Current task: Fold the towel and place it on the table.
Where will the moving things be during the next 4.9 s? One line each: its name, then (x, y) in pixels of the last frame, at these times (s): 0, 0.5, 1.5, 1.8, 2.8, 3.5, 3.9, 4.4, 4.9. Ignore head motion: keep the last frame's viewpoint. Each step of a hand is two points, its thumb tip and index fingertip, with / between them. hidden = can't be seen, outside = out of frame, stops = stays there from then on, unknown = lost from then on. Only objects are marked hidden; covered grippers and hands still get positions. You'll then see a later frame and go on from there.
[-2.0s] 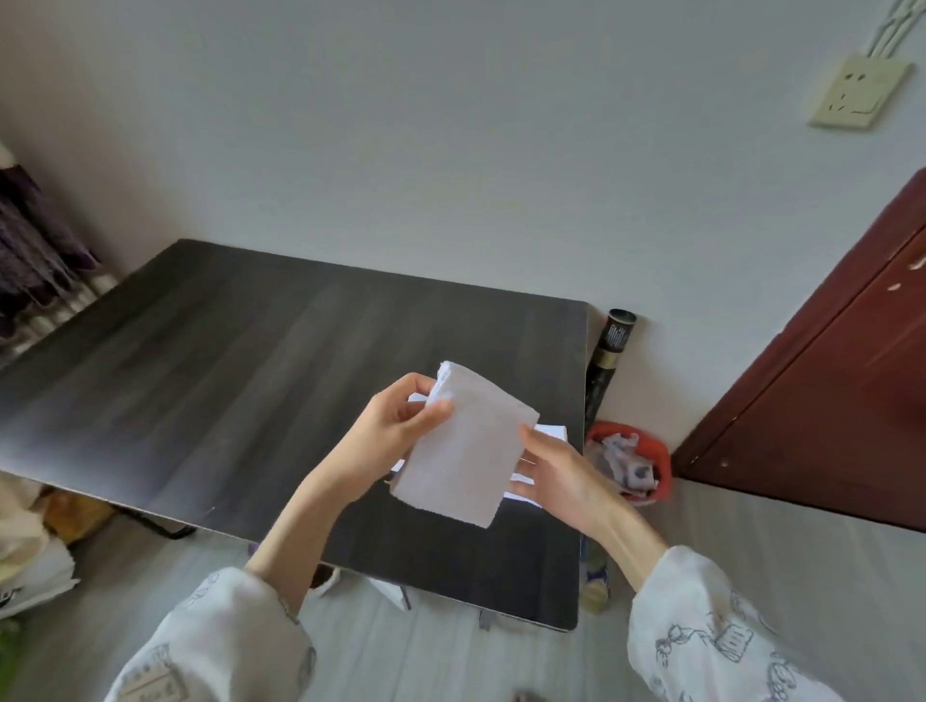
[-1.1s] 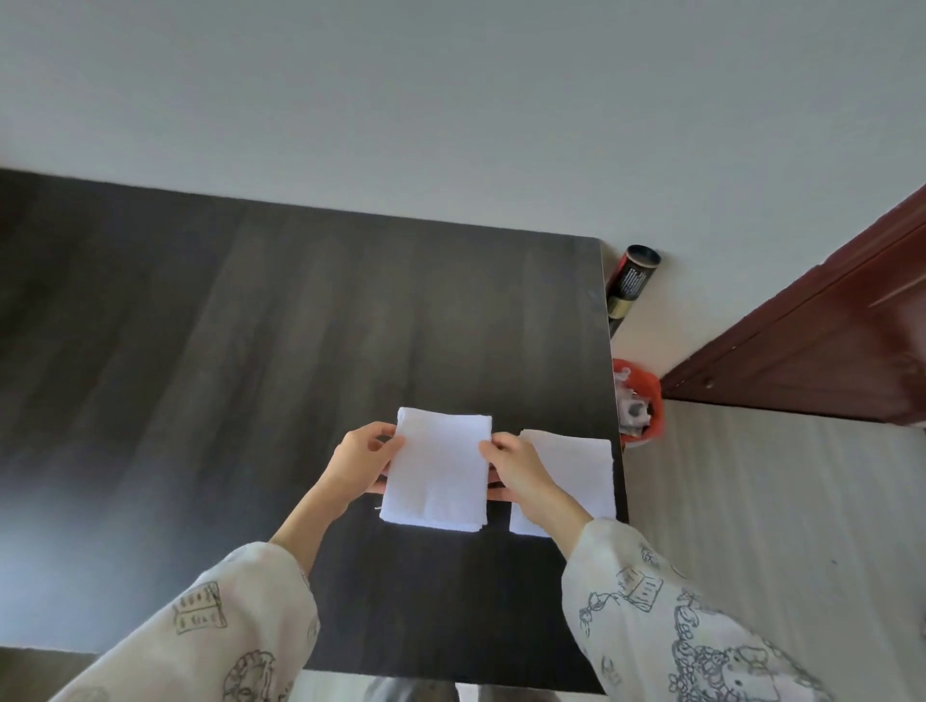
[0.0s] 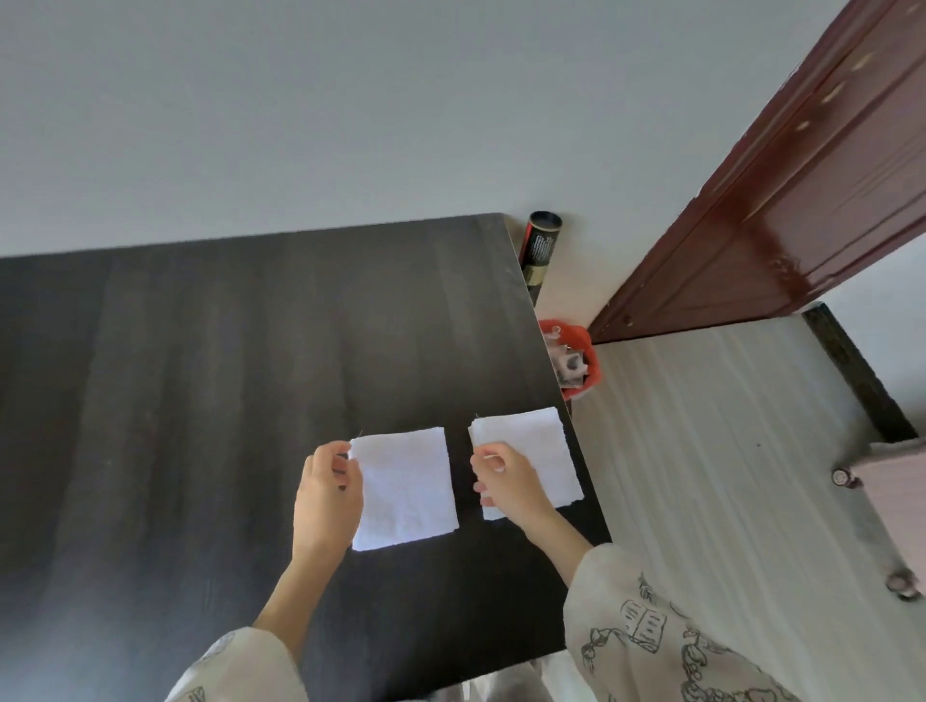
left hand: (350, 457)/(347, 444) (780, 572)/(772, 552) outside outside outside outside outside outside outside
right hand: (473, 453)/(474, 447) (903, 657)/(882, 649) outside outside outside outside outside outside outside

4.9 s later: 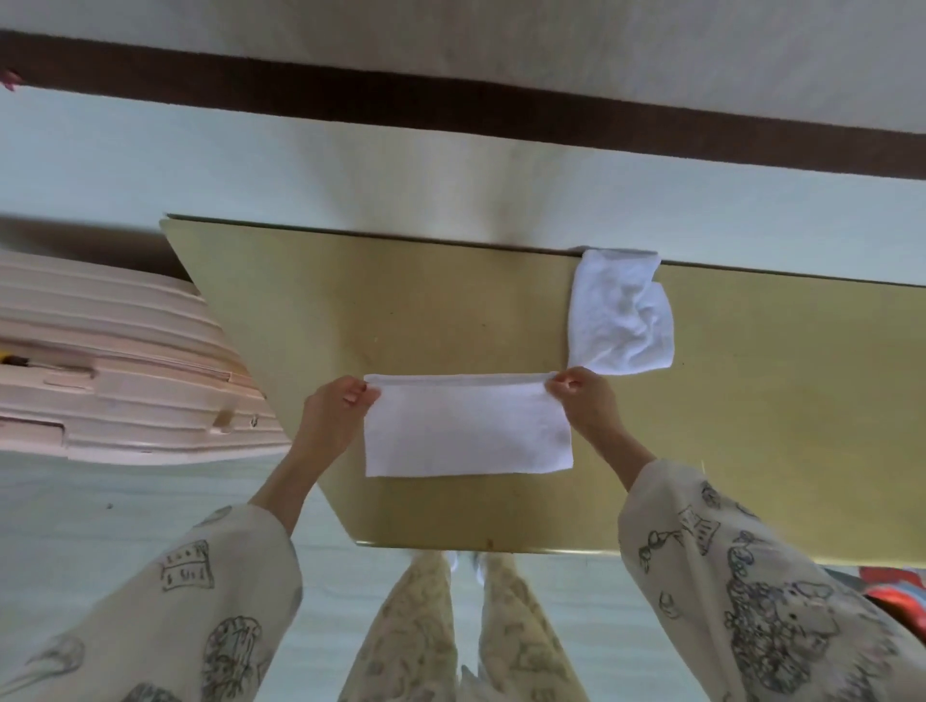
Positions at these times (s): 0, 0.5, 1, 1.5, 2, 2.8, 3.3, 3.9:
white towel: (466, 426) (465, 423) (465, 421) (464, 419) (466, 421) (464, 418) (479, 419) (514, 415)
left hand: (374, 388)/(367, 391) (371, 375)/(368, 391) (370, 374)/(369, 381) (363, 374)/(351, 376) (432, 419)/(423, 381) (379, 403)/(361, 404) (438, 395)/(438, 386) (550, 400)/(542, 383)
right hand: (549, 383)/(549, 384) (545, 371)/(543, 374) (555, 369)/(550, 370) (550, 369)/(557, 358) (506, 414)/(515, 375) (460, 421)/(465, 379) (490, 420)/(480, 394) (571, 426)/(555, 423)

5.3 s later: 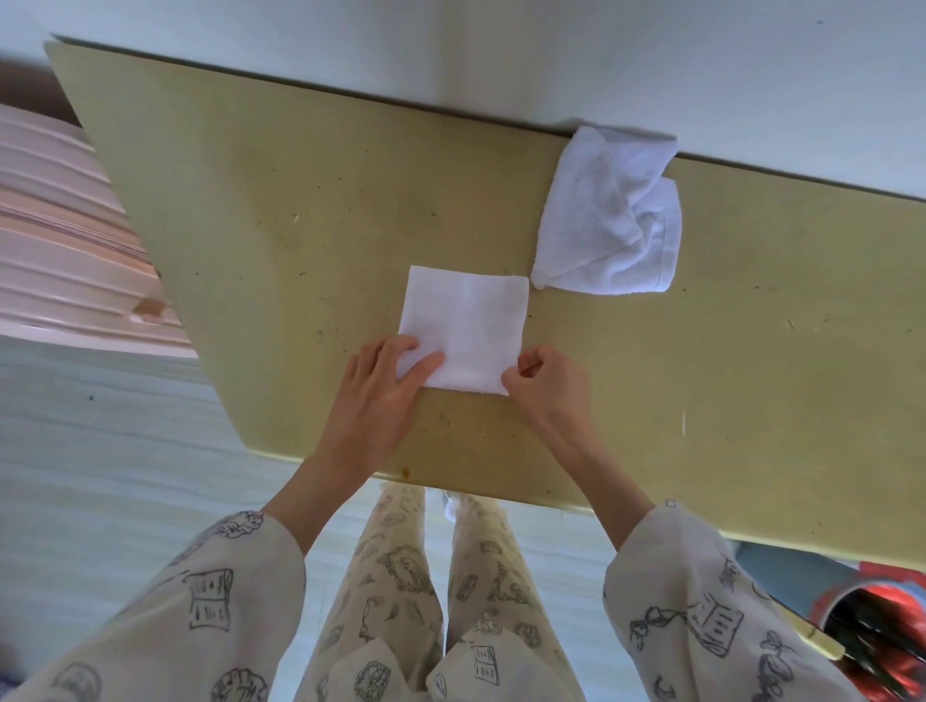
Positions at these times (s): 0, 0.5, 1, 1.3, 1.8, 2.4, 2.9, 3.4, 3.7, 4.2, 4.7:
white towel: (463, 329) (462, 329) (456, 329) (456, 329) (460, 353) (447, 371) (350, 307) hidden hidden hidden hidden
left hand: (401, 380)/(430, 352) (401, 396)/(431, 359) (433, 361)/(429, 285) (436, 370)/(428, 287) (473, 303)/(461, 258) (465, 304)/(494, 292) (394, 264)/(357, 251) unknown
right hand: (514, 372)/(512, 374) (521, 327)/(516, 336) (468, 338)/(491, 293) (468, 336)/(493, 290) (515, 334)/(514, 313) (496, 334)/(504, 312) (424, 287)/(440, 303) unknown

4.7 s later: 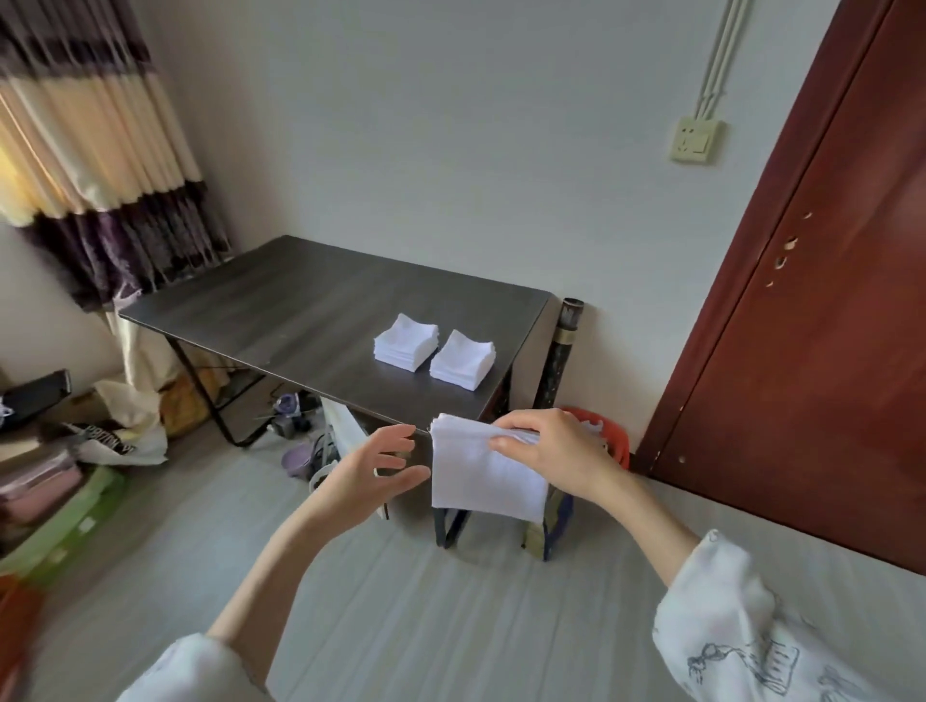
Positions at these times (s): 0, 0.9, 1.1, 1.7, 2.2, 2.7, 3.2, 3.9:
white towel: (488, 469) (462, 255) (467, 266) (458, 328) (460, 334) (461, 339) (461, 315) hidden
left hand: (426, 471)/(418, 428) (459, 249)/(462, 257) (463, 259)/(466, 268) (450, 326)/(453, 329) (451, 332)/(452, 334) (450, 335)/(450, 338) (515, 319)/(522, 319) outside
right hand: (489, 437)/(481, 435) (485, 269)/(482, 281) (492, 288)/(488, 296) (484, 345)/(484, 350) (485, 347)/(486, 353) (487, 348)/(490, 354) (555, 343)/(551, 339) outside

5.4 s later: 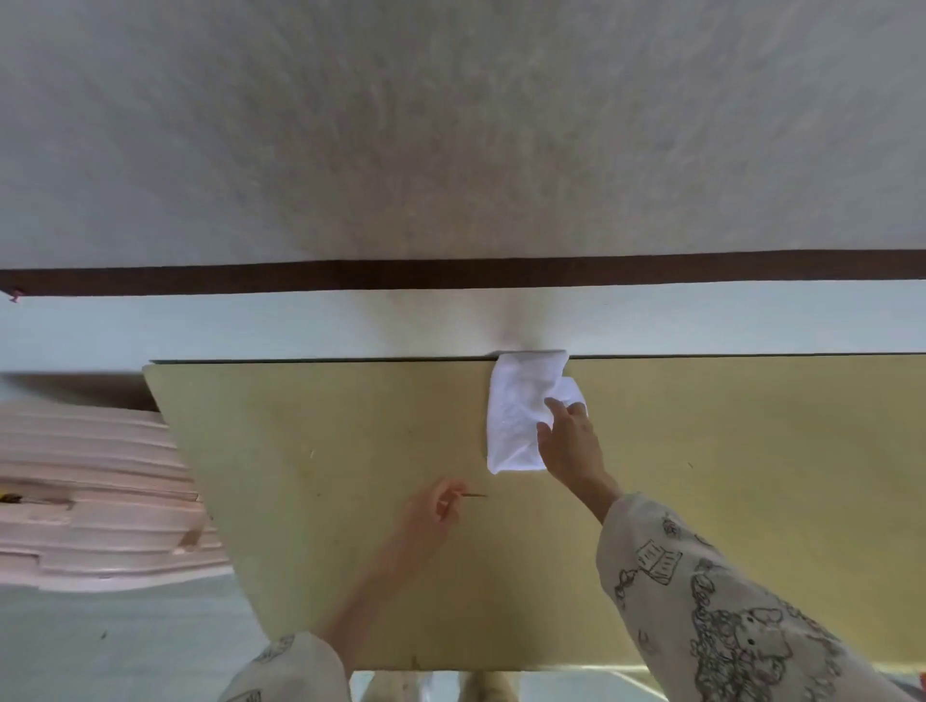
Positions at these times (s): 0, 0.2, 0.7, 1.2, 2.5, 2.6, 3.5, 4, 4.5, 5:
white towel: (530, 410) (531, 409) (519, 409) (480, 386) (462, 513) (462, 512) (463, 509) (462, 505) (469, 506) (473, 507)
left hand: (458, 499)/(465, 489) (444, 451)/(453, 444) (459, 397)/(477, 336) (381, 293)/(397, 290) (382, 476)/(382, 483) (382, 467)/(384, 470) (391, 456)/(386, 460) (398, 484)/(403, 466) (439, 513)/(443, 472) (392, 499)/(368, 501)
right hand: (545, 422)/(547, 399) (522, 394)/(533, 384) (501, 378)/(484, 375) (609, 282)/(621, 307) (538, 477)/(542, 477) (538, 471)/(539, 473) (539, 463)/(546, 466) (533, 472)/(543, 458) (490, 506)/(501, 463) (451, 498)/(459, 466)

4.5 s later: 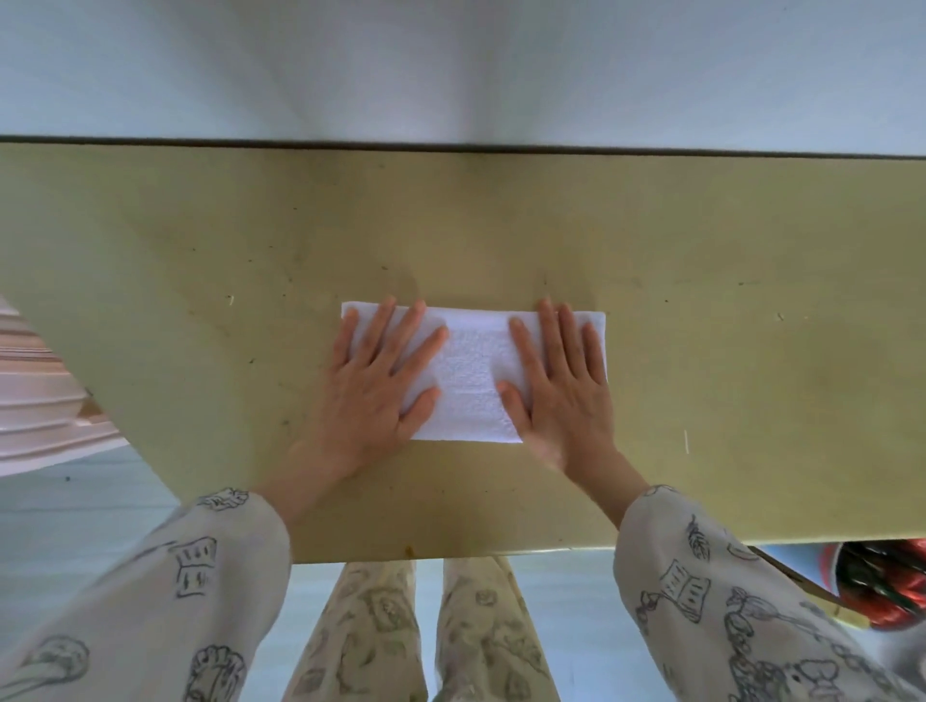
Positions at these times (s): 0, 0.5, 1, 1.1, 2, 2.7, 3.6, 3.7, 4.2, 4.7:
white towel: (473, 373) (479, 376) (480, 377) (480, 378) (539, 377) stops
left hand: (433, 385)/(436, 329) (364, 368)/(328, 369) (374, 369)/(356, 364) (369, 376)/(367, 367) (559, 368)/(549, 337) (549, 380)/(561, 352) (539, 442)/(533, 378) (520, 442)/(527, 379) (500, 403)/(519, 366) (505, 432)/(501, 347)
right hand: (503, 375)/(520, 317) (451, 368)/(459, 322) (450, 374)/(460, 320) (450, 376)/(459, 320) (611, 397)/(593, 387) (601, 391)/(591, 385) (579, 379)/(584, 332) (570, 376)/(578, 326) stops

